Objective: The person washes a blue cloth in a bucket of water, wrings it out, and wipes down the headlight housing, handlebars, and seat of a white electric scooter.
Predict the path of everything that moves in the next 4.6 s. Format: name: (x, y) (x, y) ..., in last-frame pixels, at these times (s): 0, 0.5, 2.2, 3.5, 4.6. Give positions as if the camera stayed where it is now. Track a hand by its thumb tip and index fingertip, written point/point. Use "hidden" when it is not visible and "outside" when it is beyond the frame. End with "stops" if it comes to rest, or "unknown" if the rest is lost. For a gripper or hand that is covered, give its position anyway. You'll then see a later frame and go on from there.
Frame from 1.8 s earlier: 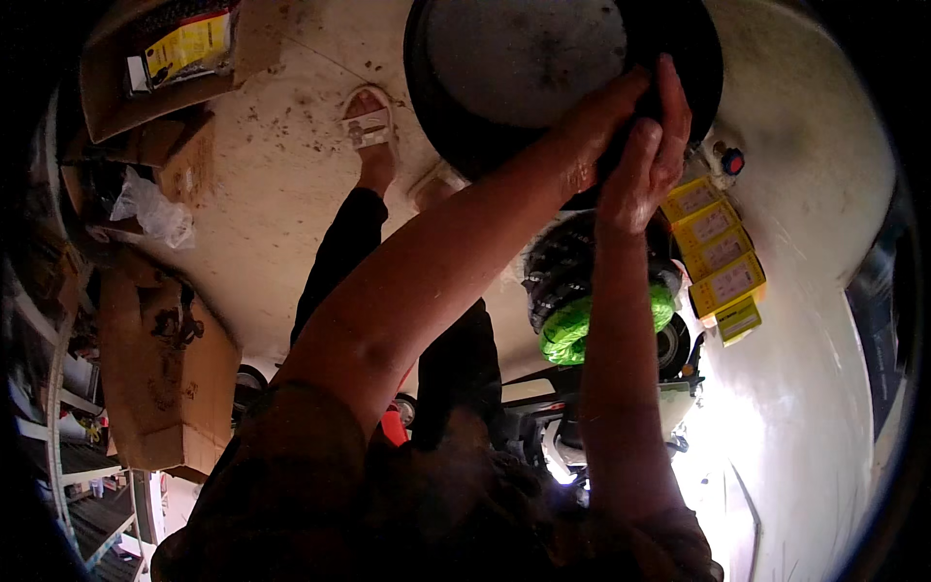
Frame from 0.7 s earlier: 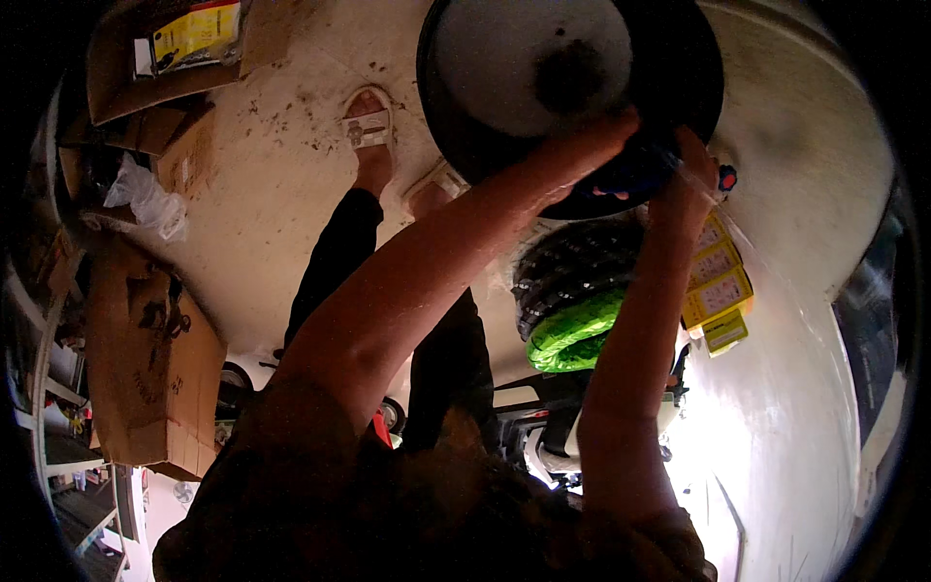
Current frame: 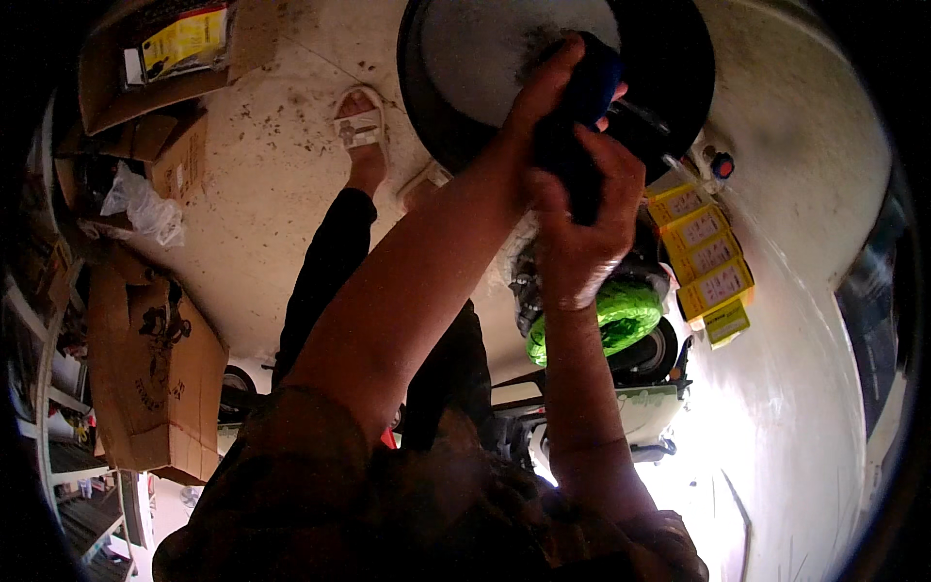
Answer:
blue cloth: (582, 124) (598, 109) (603, 142) (628, 209) (635, 152)
left hand: (578, 50)/(598, 70) (570, 48)/(592, 58) (580, 46)/(598, 35) (645, 284)/(647, 260) (620, 182)/(605, 142)
right hand: (542, 170)/(579, 136) (601, 116)/(609, 106) (628, 173)/(644, 137) (667, 222)/(608, 151) (662, 122)/(647, 116)

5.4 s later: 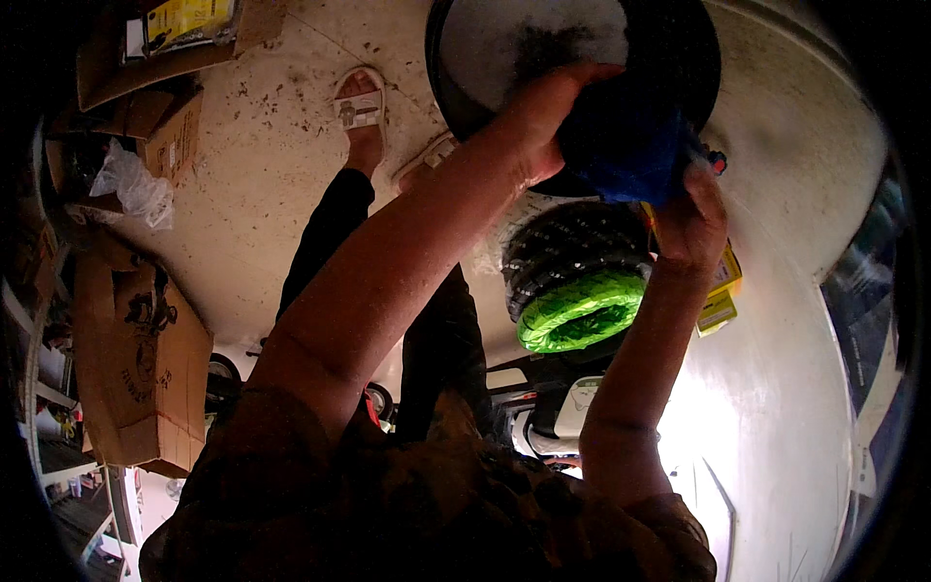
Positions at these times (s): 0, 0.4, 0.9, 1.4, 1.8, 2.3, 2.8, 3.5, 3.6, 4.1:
blue cloth: (633, 143) (650, 153) (646, 133) (689, 150) (696, 157) (682, 140) (607, 118) (612, 112) (600, 102) (616, 108)
left hand: (606, 67)/(624, 79) (625, 111)/(616, 86) (614, 54)/(603, 33) (648, 124)/(661, 58) (693, 129)/(681, 104) (599, 64)/(579, 37) (605, 84)/(614, 88) (599, 64)/(600, 59) (596, 51)/(596, 45) (607, 42)/(637, 62)
right hand: (690, 160)/(677, 123) (728, 189)/(729, 160) (684, 183)/(686, 153) (738, 188)/(739, 161) (663, 193)/(694, 152) (731, 199)/(742, 164) (576, 122)/(594, 111) (605, 88)/(618, 68) (593, 112)/(614, 87) (617, 117)/(640, 83)

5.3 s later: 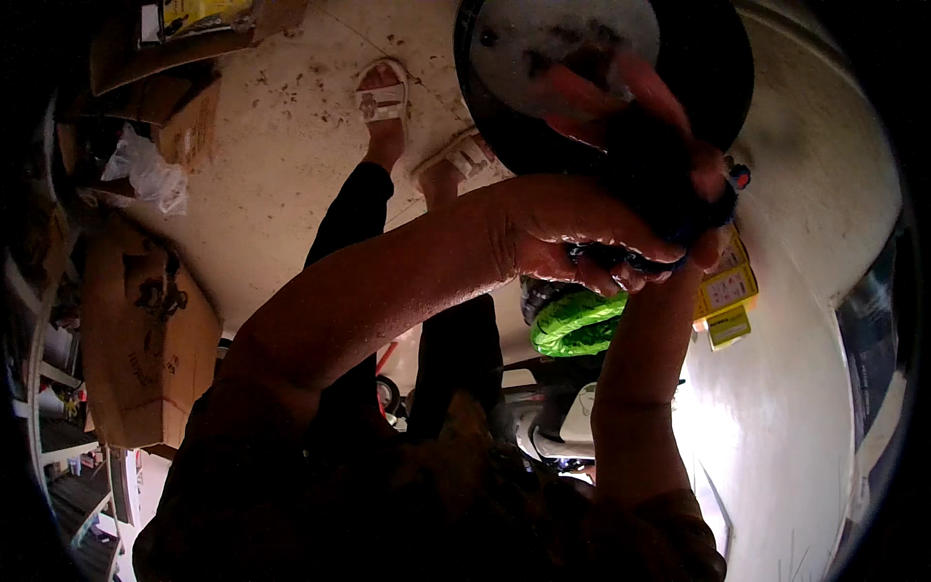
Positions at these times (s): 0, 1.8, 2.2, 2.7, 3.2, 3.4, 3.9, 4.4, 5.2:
blue cloth: (662, 192) (671, 143) (676, 140) (666, 140) (652, 153) (652, 106) (662, 132) (762, 131) (726, 169)
left hand: (673, 263)/(676, 257) (669, 96)/(648, 61) (679, 110)/(646, 60) (637, 67)/(646, 66) (651, 86)/(660, 87) (640, 78)/(656, 82) (682, 67)/(677, 66) (772, 78)/(779, 74) (826, 234)/(816, 228)
right hand: (729, 217)/(663, 128) (703, 165)/(721, 137) (715, 174)/(718, 148) (737, 171)/(735, 149) (665, 76)/(669, 91) (634, 101)/(640, 119) (711, 151)/(680, 117) (653, 188)/(689, 143) (585, 140)/(643, 91)

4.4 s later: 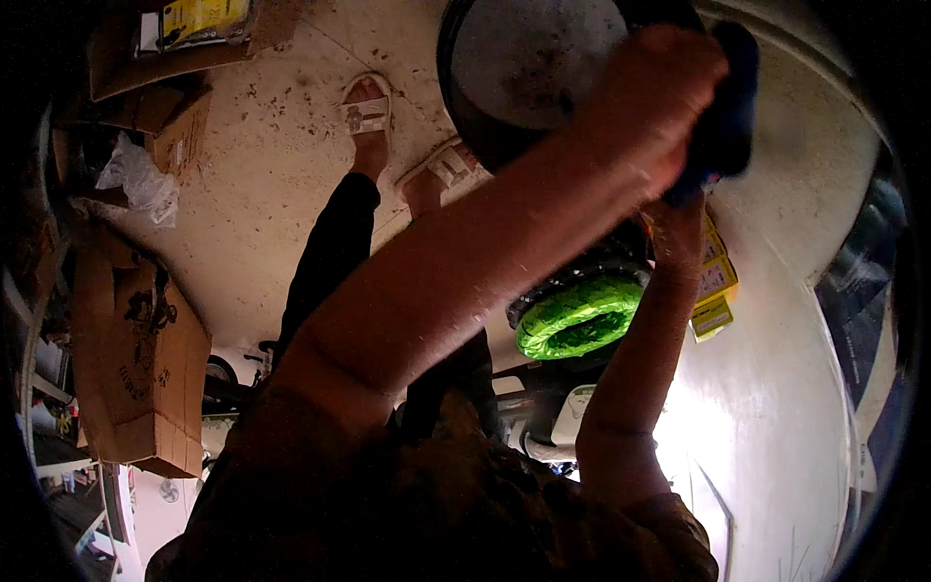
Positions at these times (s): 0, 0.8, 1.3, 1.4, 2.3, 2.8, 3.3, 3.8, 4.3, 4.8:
blue cloth: (724, 124) (683, 157) (660, 147) (702, 93) (657, 170) (651, 188) (635, 143) (647, 117) (668, 186) (660, 138)
left hand: (726, 72)/(735, 68) (778, 201)/(770, 198) (744, 194)/(724, 175) (652, 51)/(640, 53) (687, 158)/(683, 134) (664, 168)/(675, 169) (639, 182)/(648, 139) (627, 152)/(629, 101) (670, 164)/(684, 187) (646, 163)/(651, 100)
right hand: (624, 186)/(658, 142) (556, 141)/(608, 94) (618, 131)/(655, 109) (637, 156)/(661, 133) (673, 120)/(661, 101) (714, 139)/(682, 122) (654, 91)/(651, 98) (703, 109)/(667, 92) (731, 147)/(715, 93) (672, 85)/(671, 76)

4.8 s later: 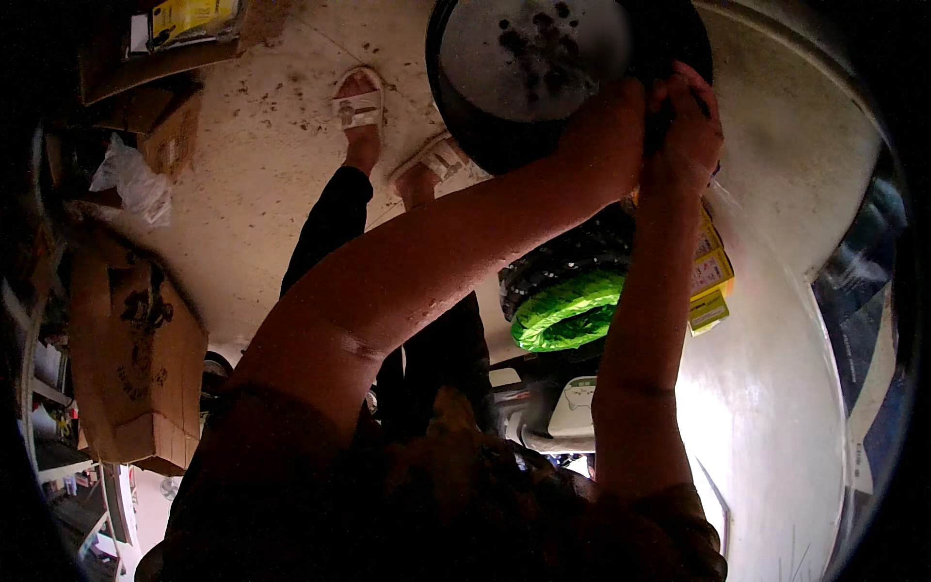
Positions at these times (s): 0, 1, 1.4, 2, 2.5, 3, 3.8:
blue cloth: (655, 128) (696, 187) (713, 345) (684, 245) (714, 244) outside (627, 152)
left hand: (641, 154)/(645, 90) (733, 187)/(729, 192) (740, 330)/(731, 321) (703, 300)/(684, 252) (708, 347)/(691, 305) outside (647, 191)/(619, 164)
right hand: (665, 74)/(665, 66) (774, 189)/(731, 113) (804, 294)/(824, 273) (728, 104)/(692, 100) (847, 249)/(769, 87) unknown

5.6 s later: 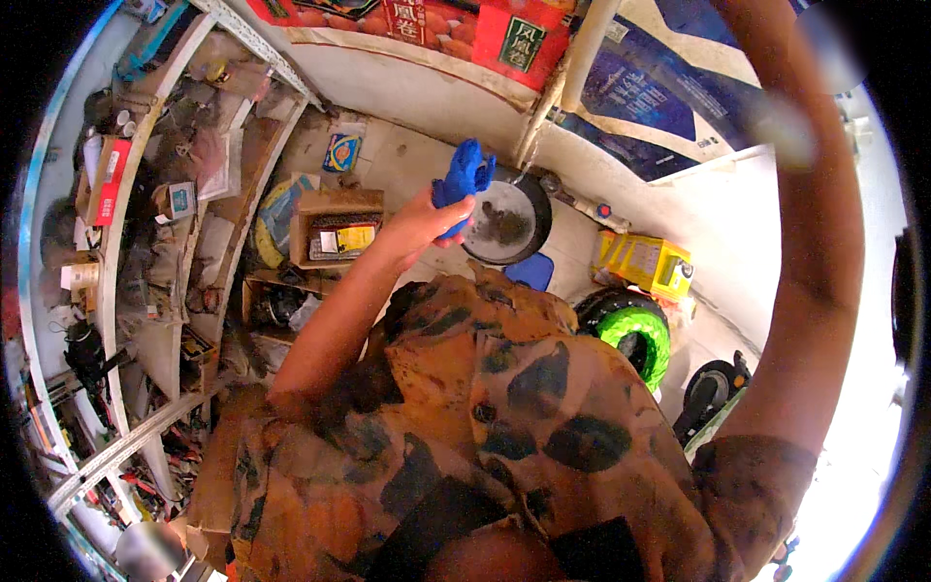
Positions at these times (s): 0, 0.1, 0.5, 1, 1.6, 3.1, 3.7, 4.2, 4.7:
blue cloth: (463, 178) (474, 175) (538, 190) (538, 209) (596, 295) (642, 486) (653, 520) (627, 548) (611, 578)
left hand: (472, 199)/(465, 203) (484, 196)/(473, 197) (526, 187)/(515, 181) (503, 187)/(509, 171) (596, 266)/(602, 244) (616, 514)/(623, 516) (646, 512)/(656, 498) (642, 554)/(629, 554) (642, 571)/(637, 567)

